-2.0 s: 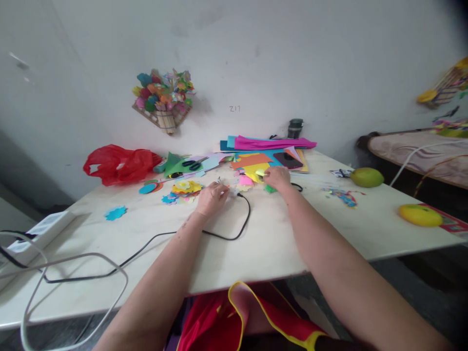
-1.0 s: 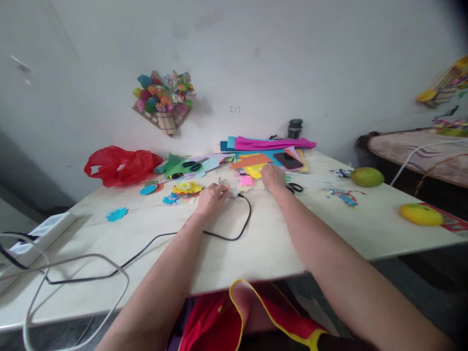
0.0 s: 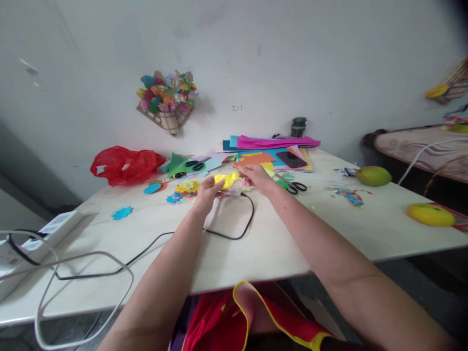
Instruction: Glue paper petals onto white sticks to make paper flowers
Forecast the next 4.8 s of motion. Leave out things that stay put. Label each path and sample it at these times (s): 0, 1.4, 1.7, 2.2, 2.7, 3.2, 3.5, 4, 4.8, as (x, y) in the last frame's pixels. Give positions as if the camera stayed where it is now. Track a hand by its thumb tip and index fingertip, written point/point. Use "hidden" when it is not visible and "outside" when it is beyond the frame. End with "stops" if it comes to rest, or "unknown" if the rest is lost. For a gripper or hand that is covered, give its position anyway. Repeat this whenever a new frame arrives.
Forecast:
right hand: (238, 167)/(240, 174) (237, 181)/(235, 177) (236, 180)/(233, 173) (239, 178)/(232, 171) (239, 178)/(233, 176) (246, 172)/(239, 170) (242, 168)/(243, 173) (243, 171)/(241, 170) (243, 174)/(241, 171)

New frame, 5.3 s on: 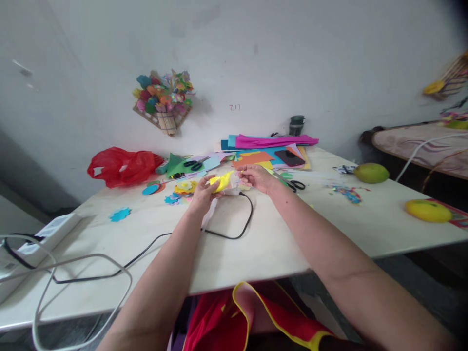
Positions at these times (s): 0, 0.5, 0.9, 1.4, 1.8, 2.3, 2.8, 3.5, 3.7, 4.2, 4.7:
right hand: (243, 174)/(239, 171) (241, 170)/(241, 172) (236, 176)/(235, 175) (236, 176)/(233, 174) (238, 177)/(233, 178) (247, 171)/(242, 173) (242, 165)/(244, 172) (237, 176)/(235, 173) stops

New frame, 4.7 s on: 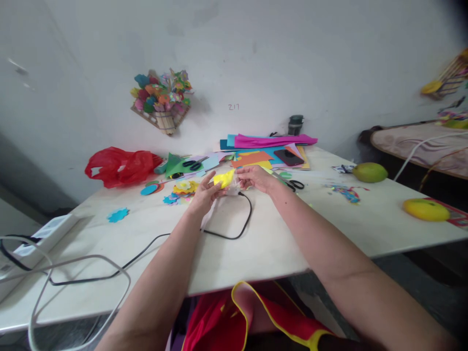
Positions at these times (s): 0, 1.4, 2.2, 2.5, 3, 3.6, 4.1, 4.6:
bright yellow paper flower: (224, 178) (253, 170) (248, 168) stops
left hand: (223, 184)/(216, 171) (214, 180)/(211, 174) (213, 179)/(210, 176) (213, 180)/(210, 176) (217, 179)/(215, 176) (227, 184)/(225, 180) stops
right hand: (238, 177)/(236, 173) (252, 172)/(259, 176) (243, 173)/(251, 178) (243, 175)/(249, 180) (243, 174)/(251, 180) (249, 179)/(247, 178) (246, 174)/(250, 181) (248, 180)/(248, 180)

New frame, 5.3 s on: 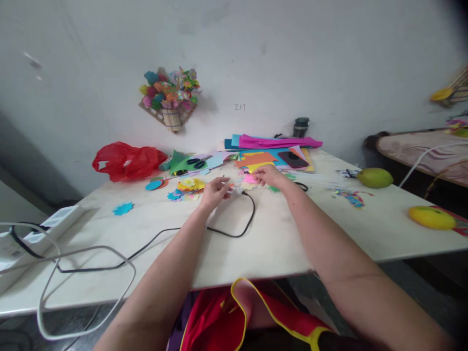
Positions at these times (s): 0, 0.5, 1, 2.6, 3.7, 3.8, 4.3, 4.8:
right hand: (256, 176)/(252, 177) (254, 179)/(252, 178) (251, 172)/(257, 179) (251, 185)/(257, 189) (256, 189)/(256, 189) (255, 186)/(258, 189) (251, 188)/(250, 187) (253, 185)/(253, 187)

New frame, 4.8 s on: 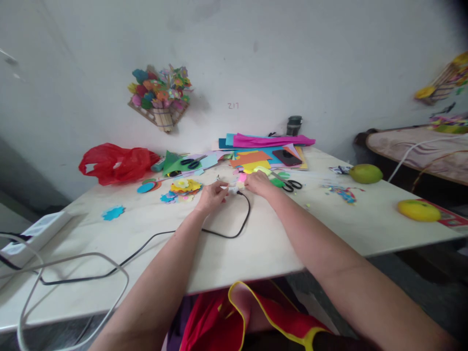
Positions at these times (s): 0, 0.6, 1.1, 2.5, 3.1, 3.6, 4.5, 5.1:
pale yellow petal cutout: (241, 185) (242, 183) (230, 173) (225, 180) (214, 174) (208, 173) (210, 178) (210, 178)
white hot glue gun: (231, 190) (231, 190) (231, 190) (231, 190) (224, 190) (225, 190) (239, 169) (239, 169)
left hand: (228, 191)/(229, 186) (227, 190)/(228, 186) (225, 182)/(224, 181) (223, 183)/(221, 185) (215, 179)/(211, 181) (208, 176)/(203, 179) (213, 181)/(206, 183) (214, 181)/(208, 183)
right hand: (248, 184)/(248, 187) (246, 179)/(246, 181) (239, 172)/(238, 175) (231, 179)/(236, 184) (229, 195)/(223, 187) (236, 188)/(231, 185) (232, 178)/(239, 182) (231, 180)/(238, 182)

